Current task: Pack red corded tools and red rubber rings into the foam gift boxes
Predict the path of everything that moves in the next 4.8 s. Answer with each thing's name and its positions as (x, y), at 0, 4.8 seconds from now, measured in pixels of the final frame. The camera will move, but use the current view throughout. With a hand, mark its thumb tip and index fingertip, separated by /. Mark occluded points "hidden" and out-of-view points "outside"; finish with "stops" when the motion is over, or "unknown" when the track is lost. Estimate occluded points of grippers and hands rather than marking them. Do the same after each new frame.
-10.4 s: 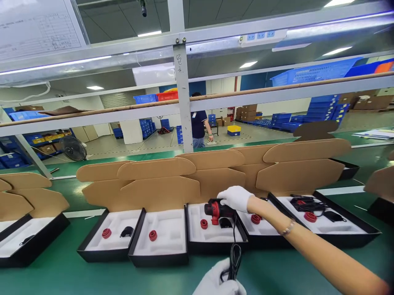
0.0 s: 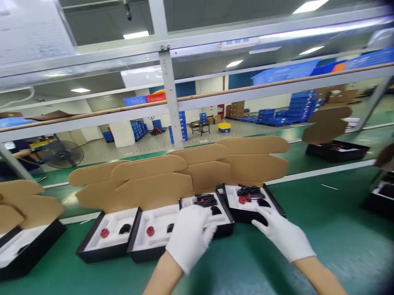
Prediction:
left hand: (213, 229)/(212, 219) (302, 191)/(290, 197)

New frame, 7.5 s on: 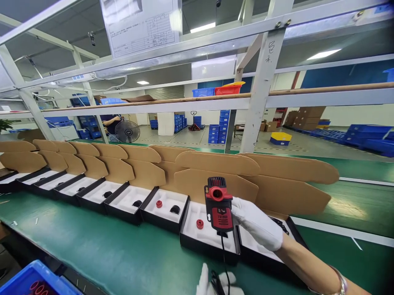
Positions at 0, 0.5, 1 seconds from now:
red and black corded tool: (219, 206) (214, 216) (216, 214)
right hand: (228, 201)/(214, 202) (217, 211)/(217, 213) (224, 205)/(214, 205)

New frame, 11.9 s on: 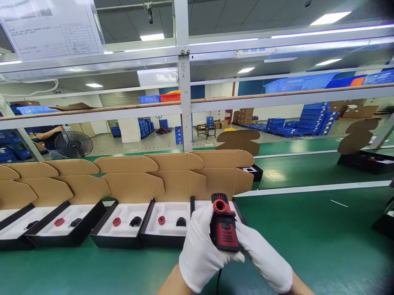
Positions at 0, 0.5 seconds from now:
red and black corded tool: (224, 224) (230, 202)
left hand: (243, 262)/(217, 208) (218, 256)/(243, 278)
right hand: (228, 225)/(215, 223) (237, 199)/(228, 200)

